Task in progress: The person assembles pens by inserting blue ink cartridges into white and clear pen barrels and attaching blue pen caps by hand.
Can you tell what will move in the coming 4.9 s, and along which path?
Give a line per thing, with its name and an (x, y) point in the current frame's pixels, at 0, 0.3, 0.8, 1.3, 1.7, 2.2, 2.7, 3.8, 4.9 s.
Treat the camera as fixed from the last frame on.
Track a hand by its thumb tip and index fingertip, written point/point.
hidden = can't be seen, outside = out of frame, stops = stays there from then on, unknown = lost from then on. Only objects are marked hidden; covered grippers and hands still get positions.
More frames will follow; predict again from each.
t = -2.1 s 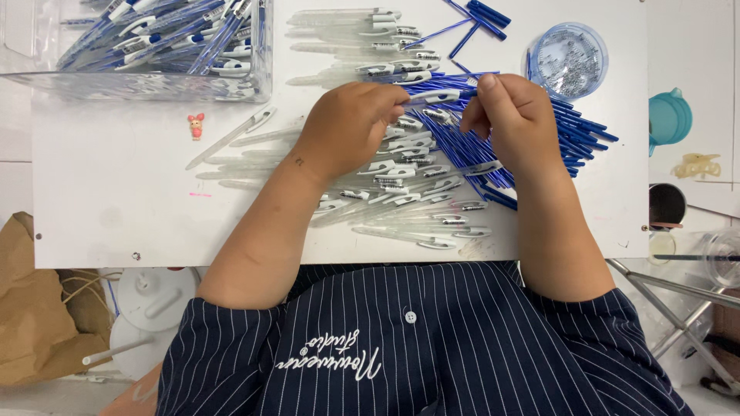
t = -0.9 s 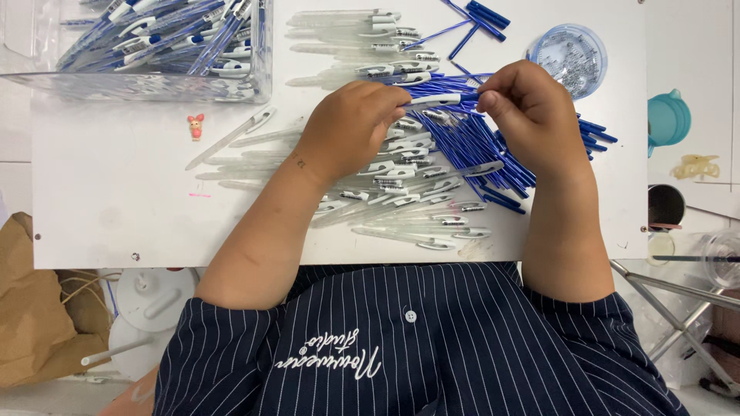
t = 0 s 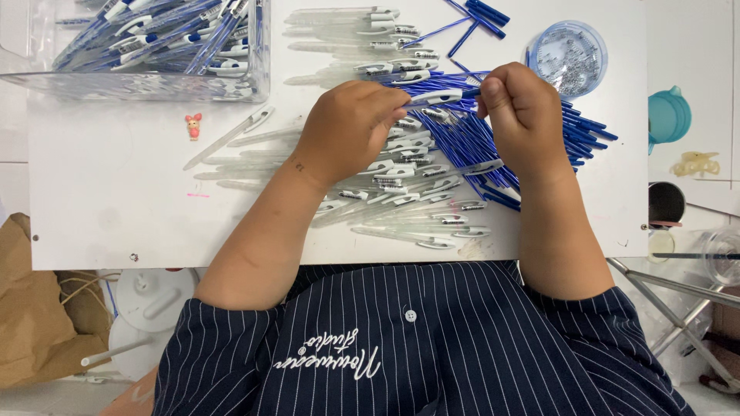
left hand: (394, 112)/(407, 104) (383, 115)/(406, 103) (396, 113)/(404, 109) (391, 110)/(402, 103) (387, 108)/(399, 103) (382, 107)/(397, 98) (397, 110)/(405, 106) (357, 74)/(385, 57) (371, 92)/(373, 77)
right hand: (490, 80)/(482, 102) (477, 94)/(473, 88) (477, 84)/(472, 108) (483, 91)/(475, 92) (479, 90)/(472, 113) (471, 99)/(474, 91) (472, 95)/(468, 101) (512, 64)/(502, 53) (553, 58)/(556, 69)

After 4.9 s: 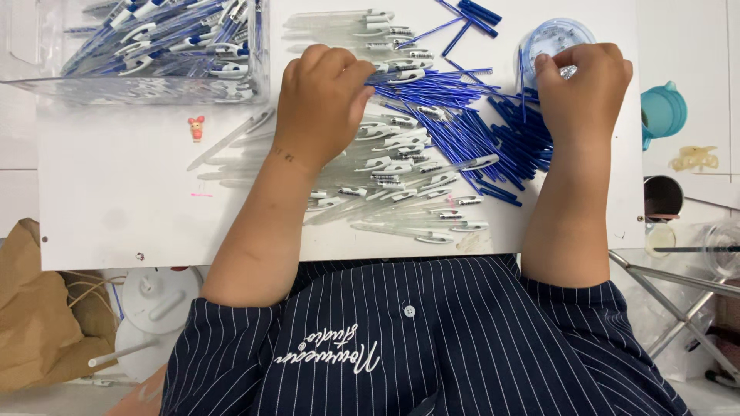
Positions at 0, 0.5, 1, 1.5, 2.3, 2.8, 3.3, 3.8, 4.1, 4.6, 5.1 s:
clear pen barrel with white clip: (375, 69) (361, 74) (363, 76) (369, 78) (374, 76) (385, 88) (390, 96) (390, 94) (395, 100) (367, 69) (378, 74)
small metal spring: hidden hidden hidden hidden hidden (452, 62) (429, 98) (429, 97) hidden hidden hidden
left hand: (367, 92)/(368, 77) (354, 94)/(360, 74) (353, 88)/(361, 79) (356, 86)/(366, 79) (361, 84)/(371, 79) (375, 96)/(391, 86) (386, 106)/(397, 90) (388, 106)/(397, 89) (392, 113)/(399, 98) (375, 78)/(372, 65) (383, 86)/(379, 67)
right hand: (545, 56)/(547, 66) (545, 63)/(543, 62) (549, 58)/(544, 64) (542, 59)/(540, 57) (547, 57)/(544, 51) (470, 75)/(460, 65) (438, 101)/(435, 102) (437, 100)/(435, 100) (435, 101)/(432, 101) (493, 67)/(500, 77) (522, 91)/(520, 98)

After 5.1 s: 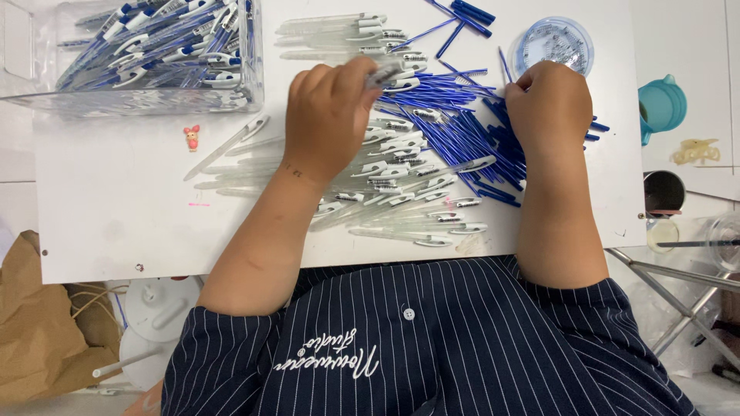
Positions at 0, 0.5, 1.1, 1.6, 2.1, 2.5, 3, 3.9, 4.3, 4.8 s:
clear pen barrel with white clip: (370, 79) (376, 90) (384, 95) (394, 105) (380, 85) (381, 87) (385, 94) (399, 115) (390, 98) (399, 110)
blue ink cartridge: (509, 79) (503, 99) (527, 77) (445, 101) hidden hidden hidden hidden hidden hidden
blue pen cap: hidden hidden hidden hidden hidden (495, 103) (484, 103) (437, 110) (439, 92) (444, 104)
left hand: (376, 90)/(371, 71) (382, 99)/(382, 87) (387, 105)/(388, 93) (391, 115)/(397, 95) (379, 98)/(379, 87) (383, 101)/(381, 91) (385, 109)/(384, 97) (399, 120)/(406, 104) (391, 106)/(393, 85) (397, 116)/(404, 98)
right hand: (517, 90)/(515, 97) (510, 84)/(488, 70) (511, 77)/(502, 74) (434, 115)/(438, 89) (491, 91)/(489, 84) (494, 112)/(498, 107) (487, 108)/(482, 106) (429, 114)/(431, 99) (456, 89)/(450, 87) (450, 84)/(438, 122)

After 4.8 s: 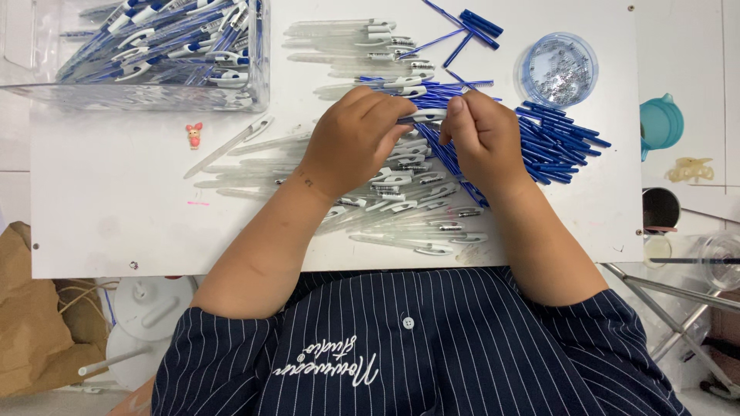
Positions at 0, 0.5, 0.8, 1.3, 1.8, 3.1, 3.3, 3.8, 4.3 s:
clear pen barrel with white clip: (407, 117) (262, 18) (219, 24) hidden hidden hidden hidden hidden hidden
blue pen cap: (452, 113) (309, 9) hidden hidden hidden hidden hidden hidden hidden
clear pen barrel with white clip: hidden (361, 125) (361, 125) (367, 120) (381, 105) (410, 114) (405, 64) (416, 85) (419, 88)
blue ink cartridge: hidden hidden hidden hidden hidden hidden hidden (433, 134) (485, 113)
left hand: (405, 123)/(412, 105) (260, 24)/(265, 5) (232, 27)/outside (349, 121)/(337, 139) (358, 112)/(358, 110) (384, 117)/(394, 112) (368, 89)/(375, 77) (384, 104)/(388, 96) (387, 105)/(391, 102)
right hand: (459, 94)/(446, 131) (512, 69)/(503, 62) (525, 62)/(517, 68) (570, 71)/(566, 68) (545, 80)/(540, 77) (464, 103)/(454, 96) (442, 117)/(446, 121) (440, 135)/(429, 122) (496, 103)/(482, 79)

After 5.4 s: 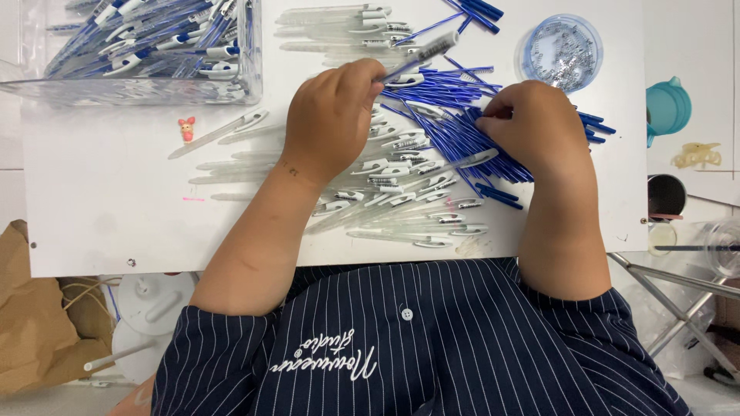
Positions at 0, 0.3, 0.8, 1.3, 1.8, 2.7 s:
clear pen barrel with white clip: (410, 61) (417, 76) (419, 79) (420, 96) stops
blue pen cap: hidden (478, 117) (491, 73) (485, 87) (473, 90) (476, 91)
left hand: (373, 84)/(377, 83) (381, 92)/(385, 92) (387, 99)/(388, 95) (391, 105)/(396, 98) (382, 99)/(384, 97) (387, 104)/(386, 100)
right hand: (483, 122)/(484, 121) (483, 123)/(483, 122) (504, 79)/(500, 80) (480, 89)/(482, 88) (471, 88)/(455, 78) (479, 76)/(465, 110)

